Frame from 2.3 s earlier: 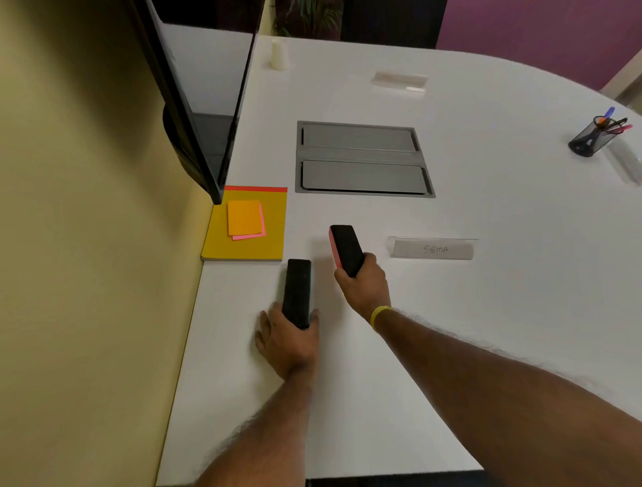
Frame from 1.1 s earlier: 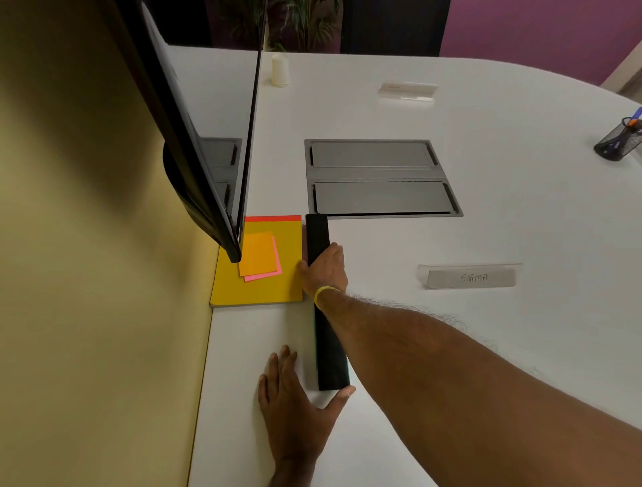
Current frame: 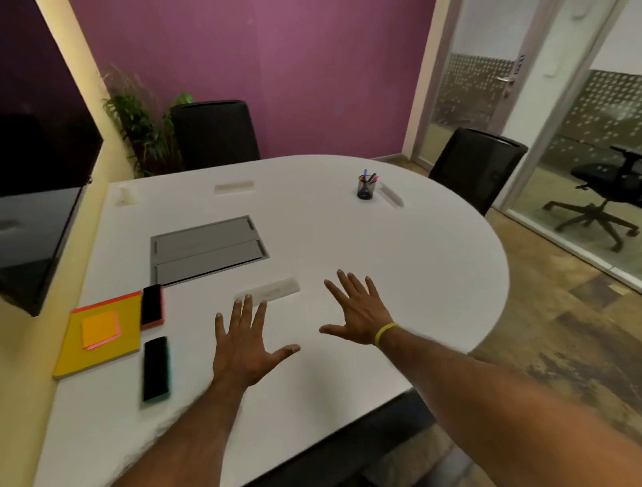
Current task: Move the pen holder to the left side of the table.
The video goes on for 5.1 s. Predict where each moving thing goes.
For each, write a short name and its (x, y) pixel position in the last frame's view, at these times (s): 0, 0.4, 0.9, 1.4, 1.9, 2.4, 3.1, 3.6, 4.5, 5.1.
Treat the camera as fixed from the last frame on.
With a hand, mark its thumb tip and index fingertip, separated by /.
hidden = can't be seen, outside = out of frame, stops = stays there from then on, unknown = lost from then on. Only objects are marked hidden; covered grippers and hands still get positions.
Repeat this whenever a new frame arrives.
black mesh pen holder with pens: (366, 187) (366, 187) (366, 187) (366, 187) (366, 187) (366, 187) (365, 185) (379, 186) (440, 236) (432, 295)
left hand: (296, 341)/(260, 298) (442, 322)/(393, 270) (469, 287)/(428, 252) (442, 244)/(408, 227) (431, 217)/(395, 211) (396, 214)/(366, 208) (371, 212)/(345, 207) (377, 214)/(346, 211) (453, 267)/(404, 263) (450, 348)/(379, 336)
right hand: (320, 326)/(329, 278) (450, 322)/(453, 271) (480, 297)/(483, 259) (462, 249)/(462, 223) (443, 225)/(438, 207) (395, 201)/(399, 191) (360, 184)/(369, 180) (375, 185)/(382, 178) (445, 242)/(440, 224) (441, 307)/(429, 279)

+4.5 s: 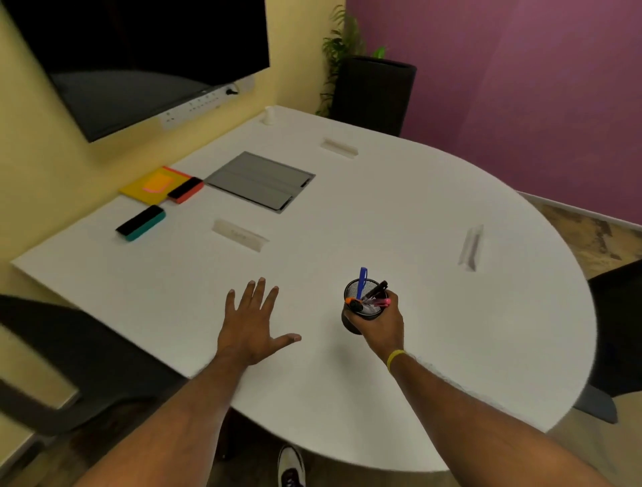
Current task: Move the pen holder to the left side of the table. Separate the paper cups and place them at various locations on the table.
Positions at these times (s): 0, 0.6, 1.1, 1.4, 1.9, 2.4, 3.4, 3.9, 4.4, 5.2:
black mesh pen holder with pens: (363, 304) (228, 326) (146, 290) (142, 262) (114, 219) (104, 188) (119, 198) (119, 198) (119, 198) hidden
left hand: (296, 333)/(270, 283) (118, 350)/(106, 285) (28, 294)/(27, 243) (25, 256)/(25, 217) (49, 226)/(58, 202) (61, 222)/(77, 202) (63, 225)/(83, 207) (84, 227)/(117, 204) (126, 287)/(168, 244) outside/(381, 417)
right hand: (342, 310)/(371, 291) (195, 332)/(238, 308) (113, 296)/(156, 275) (113, 262)/(149, 249) (87, 220)/(122, 211) (81, 187)/(108, 181) (95, 207)/(131, 193) (104, 240)/(144, 222) (150, 303)/(206, 275) outside

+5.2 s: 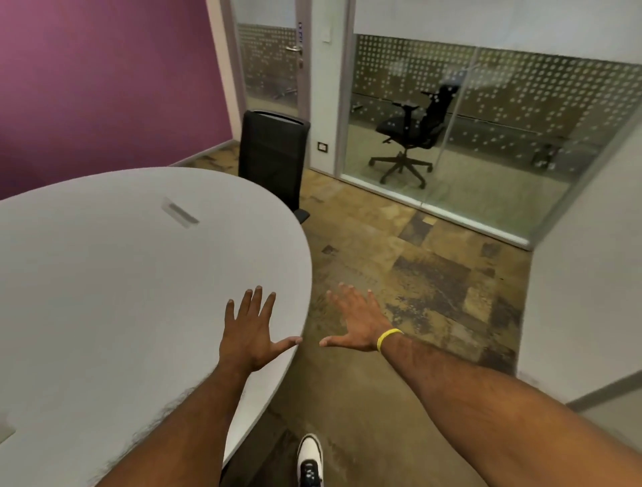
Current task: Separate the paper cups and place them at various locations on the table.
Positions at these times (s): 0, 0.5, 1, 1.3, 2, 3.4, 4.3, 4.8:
left hand: (300, 329)/(272, 286) (328, 229)/(310, 206) (351, 182)/(333, 170) (356, 151)/(338, 142) (337, 106)/(324, 98) (217, 86)/(195, 84) (84, 78)/(53, 72) (6, 99)/outside
right hand: (321, 336)/(332, 286) (358, 241)/(372, 215) (372, 196)/(380, 180) (370, 164)/(375, 151) (346, 117)/(349, 106) (226, 90)/(217, 82) (81, 75)/(58, 64) (1, 93)/outside

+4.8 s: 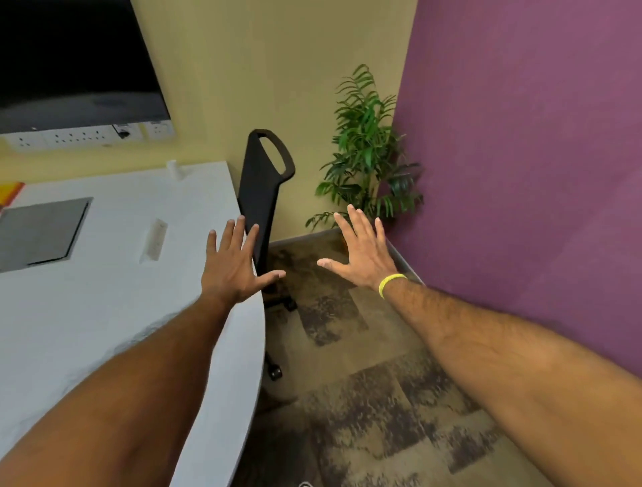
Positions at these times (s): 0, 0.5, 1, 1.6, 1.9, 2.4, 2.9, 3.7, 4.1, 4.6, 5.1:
white paper cup: (175, 170) (175, 170) (175, 170) (175, 170) (175, 170) (175, 170) (172, 168) (179, 153) (186, 189) (171, 234) (159, 288)
left hand: (281, 264)/(251, 221) (258, 185)/(225, 162) (245, 155)/(210, 142) (210, 155)/(176, 153) (192, 167)/(157, 171) (195, 176)/(164, 182) (193, 174)/(163, 182) (183, 141)/(175, 160) (173, 176)/(163, 194) (152, 225)/(137, 246) (117, 282)/(99, 303)
right hand: (319, 255)/(338, 210) (294, 172)/(298, 144) (269, 131)/(265, 110) (220, 131)/(209, 113) (197, 151)/(182, 137) (179, 170)/(164, 161) (175, 168)/(166, 162) (174, 145)/(168, 159) (179, 179)/(174, 193) (166, 224)/(162, 240) (160, 293)/(145, 289)

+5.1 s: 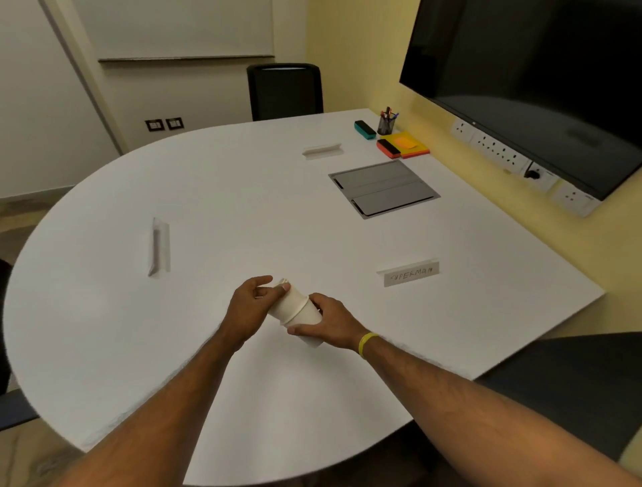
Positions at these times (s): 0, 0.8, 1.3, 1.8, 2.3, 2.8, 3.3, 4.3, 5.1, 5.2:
white paper cup: (305, 321) (356, 280) stops
white paper cup: (289, 303) (270, 289) (265, 295) (201, 315) (97, 335) (147, 296) (158, 281) stops
white paper cup: hidden (257, 287) (251, 293) (186, 312) (71, 334) (38, 309) (55, 298) outside outside outside
left hand: (285, 284)/(273, 278) (258, 275)/(253, 278) (252, 281)/(249, 284) (191, 305)/(187, 299) (71, 326)/(76, 314) (20, 300)/(19, 295) (42, 288)/(41, 284) outside outside outside
right hand: (290, 329)/(301, 308) (343, 288)/(362, 274) (349, 294)/(374, 280) (187, 341)/(206, 293) (83, 353)/(90, 315) (122, 312)/(150, 285) (132, 290)/(164, 274) outside outside outside

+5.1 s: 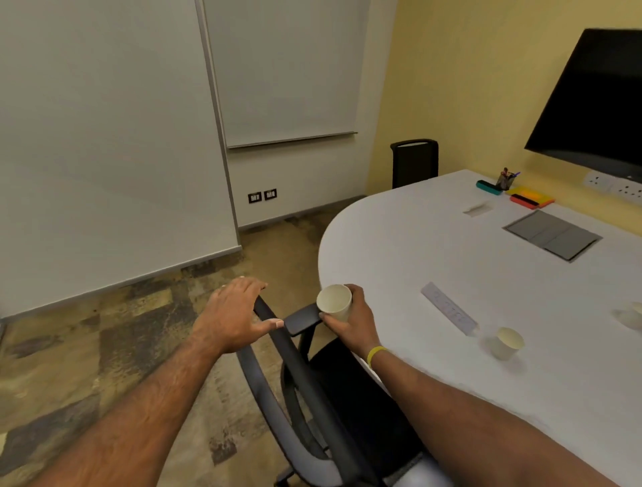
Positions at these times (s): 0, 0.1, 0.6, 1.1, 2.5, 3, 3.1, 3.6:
white paper cup: (335, 302) (322, 289) (293, 245) (280, 211) (376, 168) (421, 183) (430, 187) (457, 201)
left hand: (279, 316)/(262, 278) (253, 302)/(240, 264) (216, 239)/(221, 215) (222, 199)/(236, 182) (359, 150)/(374, 145) (402, 162)/(419, 158) (410, 165)/(427, 163) (436, 178)/(453, 181)
right hand: (318, 313)/(340, 288) (306, 299)/(330, 279) (275, 249)/(301, 236) (265, 214)/(290, 207) (368, 167)/(382, 169) (415, 181)/(426, 183) (424, 185)/(435, 188) (450, 199)/(461, 202)

